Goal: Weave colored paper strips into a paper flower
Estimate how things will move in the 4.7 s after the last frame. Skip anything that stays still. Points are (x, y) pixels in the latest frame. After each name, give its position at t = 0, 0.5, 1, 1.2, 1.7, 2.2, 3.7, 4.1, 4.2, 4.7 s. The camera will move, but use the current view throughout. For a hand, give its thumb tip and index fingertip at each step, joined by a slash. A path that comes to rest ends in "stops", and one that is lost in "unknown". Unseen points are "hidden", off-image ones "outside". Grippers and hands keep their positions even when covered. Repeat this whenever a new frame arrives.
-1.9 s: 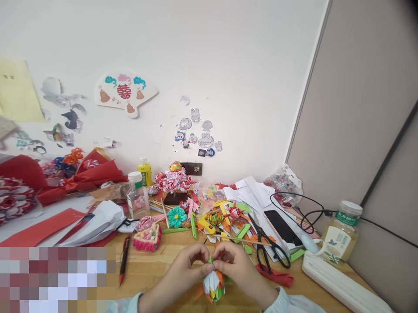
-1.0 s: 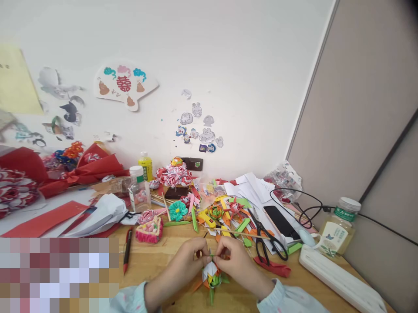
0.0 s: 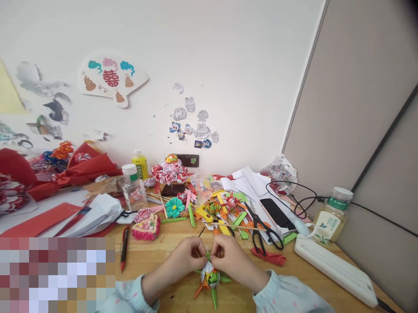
green, orange and white woven paper flower: (210, 276) (210, 270) (209, 271) (207, 267) (207, 264) (206, 263) (204, 239) (206, 237) (206, 238) (209, 243)
left hand: (205, 262)/(205, 259) (210, 244)/(207, 251) (213, 247)/(207, 254) (211, 245)/(206, 251) (211, 242)/(205, 248) (210, 241)/(203, 247) unknown
right hand: (216, 260)/(215, 259) (212, 255)/(209, 255) (212, 254)/(207, 256) (212, 254)/(207, 257) (210, 249)/(203, 248) (207, 250)/(201, 254) (214, 237)/(207, 234) (215, 236)/(209, 231) (216, 235)/(210, 229) (218, 231)/(215, 233)

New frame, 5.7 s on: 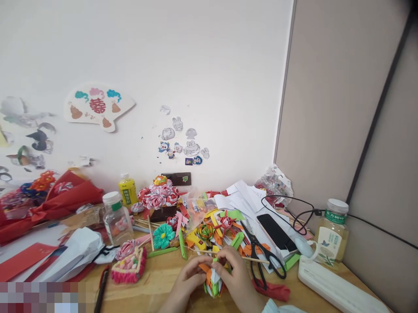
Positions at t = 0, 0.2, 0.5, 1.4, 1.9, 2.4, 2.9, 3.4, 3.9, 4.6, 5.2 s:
green, orange and white woven paper flower: (213, 279) (211, 271) (206, 266) (214, 278) (210, 280) (203, 301) (203, 310) (204, 300) (204, 302) (208, 309) (208, 311)
left hand: (208, 278)/(211, 262) (205, 269)/(208, 255) (198, 262)/(201, 249) (210, 274)/(212, 266) (209, 275)/(210, 271) (206, 282)/(202, 285) (207, 285)/(203, 287) (209, 284)/(205, 283) (209, 285)/(205, 286) (203, 285)/(203, 292) (209, 293)/(206, 290)
right hand: (214, 261)/(217, 266) (221, 254)/(217, 254) (218, 254)/(217, 252) (215, 266)/(216, 262) (214, 271)/(216, 271) (204, 282)/(212, 279) (201, 285)/(210, 282) (204, 283)/(212, 278) (205, 284)/(211, 281) (210, 282)/(210, 284) (210, 291)/(212, 284)

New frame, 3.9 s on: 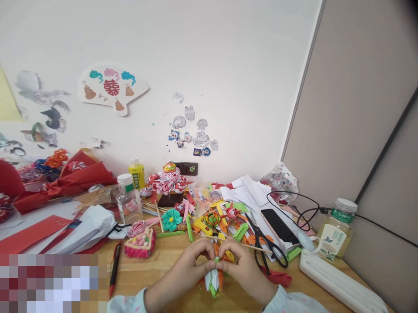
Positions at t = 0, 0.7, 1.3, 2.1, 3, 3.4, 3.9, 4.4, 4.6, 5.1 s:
green, orange and white woven paper flower: (214, 278) (215, 285) (215, 287) (211, 294) (212, 281) (209, 277) (209, 277) (208, 276) (207, 274) (212, 255)
left hand: (219, 264)/(214, 265) (211, 265)/(212, 270) (217, 272)/(213, 269) (208, 278)/(210, 279) (216, 258)/(210, 264) (217, 252)/(205, 259) (213, 249)/(202, 257) (209, 249)/(202, 257) (211, 246)/(202, 255) (206, 238)/(203, 248)
right hand: (215, 263)/(220, 261) (217, 263)/(217, 264) (217, 270)/(219, 264) (218, 278)/(213, 275) (215, 266)/(211, 267) (219, 265)/(209, 265) (221, 266)/(206, 268) (223, 270)/(205, 267) (223, 268)/(203, 263) (226, 244)/(223, 241)

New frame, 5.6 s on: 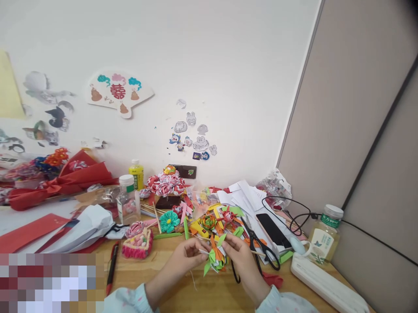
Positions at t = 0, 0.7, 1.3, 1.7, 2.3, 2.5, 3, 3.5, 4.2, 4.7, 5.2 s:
green, orange and white woven paper flower: (216, 255) (216, 253) (213, 257) (213, 257) (213, 269) (210, 278) (204, 288) (205, 290) (205, 295) (206, 294) (207, 288)
left hand: (209, 257)/(204, 256) (208, 251)/(210, 244) (207, 255)/(213, 251) (207, 256)/(212, 252) (212, 259)/(212, 264) (214, 262)/(211, 264) (208, 270)/(207, 268) (209, 274)/(202, 271) (208, 280)/(203, 275) (213, 271)/(206, 272) (214, 263)/(207, 269)
right hand: (221, 242)/(219, 240) (220, 248)/(220, 244) (218, 255)/(211, 249) (217, 255)/(213, 258) (215, 256)/(216, 260) (212, 259)/(215, 261) (209, 269)/(212, 267) (210, 271)/(211, 271) (209, 283)/(208, 275) (206, 277)/(205, 275) (207, 274)/(205, 278)

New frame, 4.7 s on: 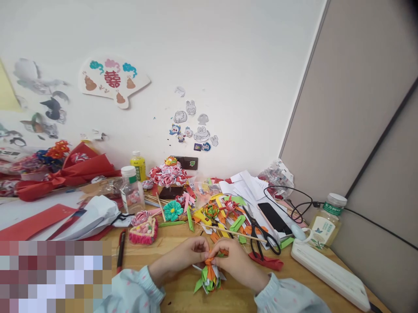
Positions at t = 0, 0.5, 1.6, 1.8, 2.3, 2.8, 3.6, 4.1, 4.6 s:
green, orange and white woven paper flower: (210, 276) (210, 271) (210, 268) (210, 268) (210, 263) (210, 259) (204, 236) (210, 239) (211, 242)
left hand: (216, 256)/(209, 256) (217, 248)/(210, 254) (214, 246)/(207, 251) (214, 247)/(208, 251) (212, 240)/(209, 247) (212, 238)/(206, 245) (202, 227)/(202, 231) (207, 231)/(206, 234) unknown
right hand: (209, 261)/(208, 259) (210, 259)/(208, 262) (222, 262)/(205, 260) (223, 263)/(206, 264) (225, 265)/(207, 256) (224, 256)/(205, 253) (218, 241)/(213, 231) (220, 234)/(218, 227) (220, 234)/(214, 234)

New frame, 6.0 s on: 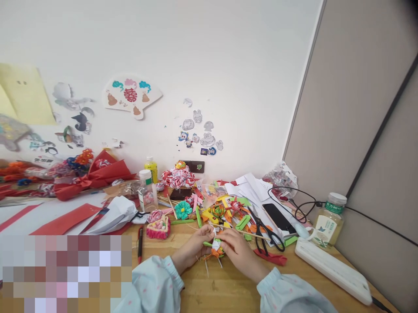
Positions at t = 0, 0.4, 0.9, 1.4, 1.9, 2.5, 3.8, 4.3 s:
green, orange and white woven paper flower: (216, 247) (216, 248) (221, 245) (222, 275) (219, 280) (218, 273) (221, 234) (226, 237)
left hand: (217, 234)/(214, 235) (217, 237)/(214, 237) (218, 238)/(217, 238) (221, 258)/(222, 256) (219, 261)/(220, 259) (218, 257)/(219, 256) (215, 226)/(213, 229) (222, 237)/(218, 236)
right hand: (220, 242)/(214, 241) (217, 250)/(212, 238) (229, 230)/(222, 229) (218, 247)/(216, 246) (217, 255)/(219, 251) (218, 250)/(220, 248) (228, 226)/(228, 235) (230, 225)/(228, 228)

